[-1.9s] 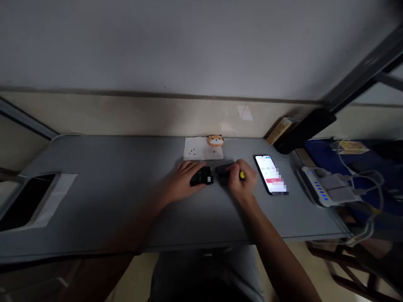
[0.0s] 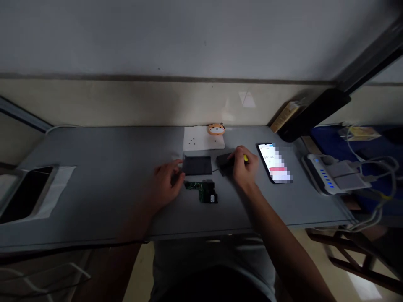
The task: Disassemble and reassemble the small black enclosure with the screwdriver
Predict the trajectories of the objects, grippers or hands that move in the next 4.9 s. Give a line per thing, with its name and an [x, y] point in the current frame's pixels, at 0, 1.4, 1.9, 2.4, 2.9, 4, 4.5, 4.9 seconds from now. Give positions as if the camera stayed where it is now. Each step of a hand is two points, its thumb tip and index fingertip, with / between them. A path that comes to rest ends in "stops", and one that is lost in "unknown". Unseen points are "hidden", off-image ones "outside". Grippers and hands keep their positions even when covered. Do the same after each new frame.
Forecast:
black and yellow screwdriver: [229, 164] [234, 174] [234, 174] [239, 169] [252, 158] [249, 154] stops
left hand: [181, 172]/[182, 162] [191, 185]/[192, 184] [192, 186]/[191, 186] [205, 185]/[208, 182] [217, 170]/[215, 175] [209, 141]/[210, 143] [207, 144]/[210, 144] [207, 145]/[210, 146]
right hand: [237, 146]/[227, 162] [242, 152]/[233, 172] [240, 153]/[236, 175] [245, 146]/[239, 166] [266, 140]/[253, 155] [261, 141]/[250, 150] stops

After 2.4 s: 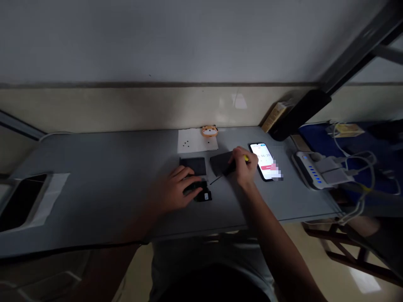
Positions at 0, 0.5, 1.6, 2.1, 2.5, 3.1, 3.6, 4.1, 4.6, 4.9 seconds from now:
black and yellow screwdriver: [230, 169] [242, 158] [240, 154] [240, 154] [240, 154] [227, 156] [226, 155] stops
left hand: [199, 186]/[202, 183] [210, 171]/[209, 175] [202, 143]/[204, 145] [201, 146]/[204, 146] [201, 147]/[204, 147] [181, 168]/[185, 165] [181, 166]/[184, 166] [177, 163]/[182, 164] [171, 159]/[179, 155] [171, 157]/[179, 155]
right hand: [234, 147]/[230, 166] [254, 140]/[243, 155] [251, 141]/[241, 151] [251, 140]/[242, 150] [251, 141]/[241, 150] [235, 141]/[228, 155] [232, 140]/[226, 154] [233, 140]/[225, 152] [238, 136]/[228, 150] [238, 136]/[228, 150]

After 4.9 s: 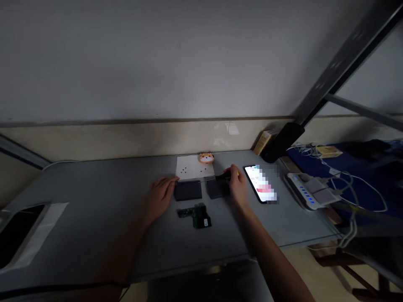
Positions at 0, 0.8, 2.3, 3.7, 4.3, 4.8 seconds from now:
green circuit board: [198, 215] [198, 215] [198, 215] [198, 215] [198, 215] [208, 211]
left hand: [171, 182]/[178, 179] [201, 165]/[201, 167] [178, 183]/[182, 182] [180, 185]/[183, 187] [184, 188]/[187, 185] [212, 213]/[214, 210]
right hand: [232, 162]/[224, 174] [233, 164]/[225, 174] [238, 163]/[230, 171] [237, 160]/[229, 171] [243, 160]/[231, 168] [243, 161]/[230, 169]

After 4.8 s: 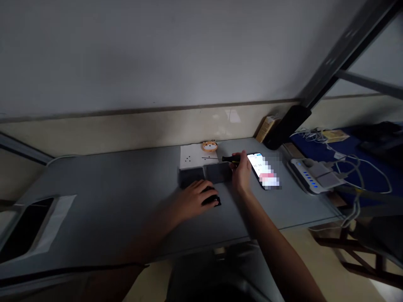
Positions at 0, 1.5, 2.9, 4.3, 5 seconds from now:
black and yellow screwdriver: [230, 159] [235, 160] hidden [236, 162] [242, 152]
left hand: [216, 201]/[217, 198] [176, 171]/[179, 169] [176, 171]/[179, 169] [176, 172]/[181, 170] [179, 175]/[181, 171]
right hand: [245, 148]/[232, 157] [250, 149]/[241, 158] unknown

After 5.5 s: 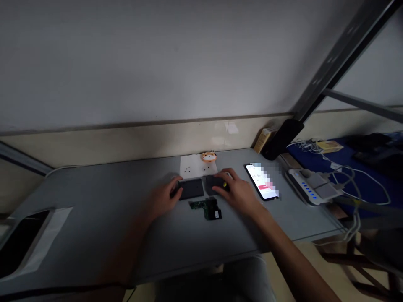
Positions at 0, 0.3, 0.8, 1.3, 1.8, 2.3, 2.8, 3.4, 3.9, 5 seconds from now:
black and yellow screwdriver: [227, 185] [223, 191] [227, 220] [209, 183] [206, 190] [211, 184] [243, 168] [217, 165] [222, 164] [221, 166]
green circuit board: [210, 209] [210, 209] [210, 211] [192, 179] [191, 188] [195, 188] stops
left hand: [181, 188]/[183, 181] [181, 188]/[185, 183] [175, 186]/[177, 186] [175, 189]/[180, 187] [177, 189]/[181, 187] [177, 189]/[181, 188] [188, 184]/[193, 179] [199, 194]/[202, 181] [199, 195]/[203, 183] [189, 181]/[192, 175]
right hand: [214, 186]/[214, 178] [215, 193]/[210, 183] [213, 224]/[211, 215] [197, 189]/[197, 180] [196, 196]/[196, 188] [206, 191]/[195, 178] [244, 153]/[239, 155] [233, 153]/[219, 164] [230, 151]/[222, 163] [232, 150]/[222, 165]

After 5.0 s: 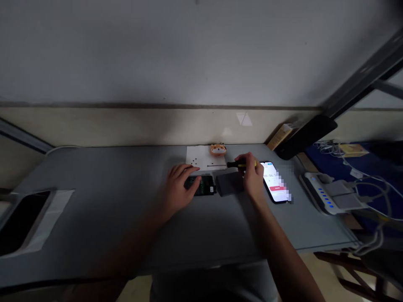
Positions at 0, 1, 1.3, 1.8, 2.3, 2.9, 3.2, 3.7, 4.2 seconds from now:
black and yellow screwdriver: [234, 164] [229, 174] [231, 170] [230, 171] [232, 173] [226, 178] [230, 177] [237, 177] [236, 177]
left hand: [196, 176]/[199, 170] [204, 183]/[199, 184] [204, 185]/[202, 185] [208, 195]/[209, 175] [206, 193]/[209, 177] [206, 192]/[209, 178] [206, 192]/[210, 179] [206, 192]/[209, 179] [206, 187]/[206, 183]
right hand: [250, 148]/[235, 162] [241, 156]/[230, 171] [235, 159]/[230, 166] [224, 165]/[226, 168] [220, 168]/[223, 171] [214, 176]/[217, 179] [220, 173]/[223, 177] [232, 169]/[232, 174] [234, 168]/[232, 174]

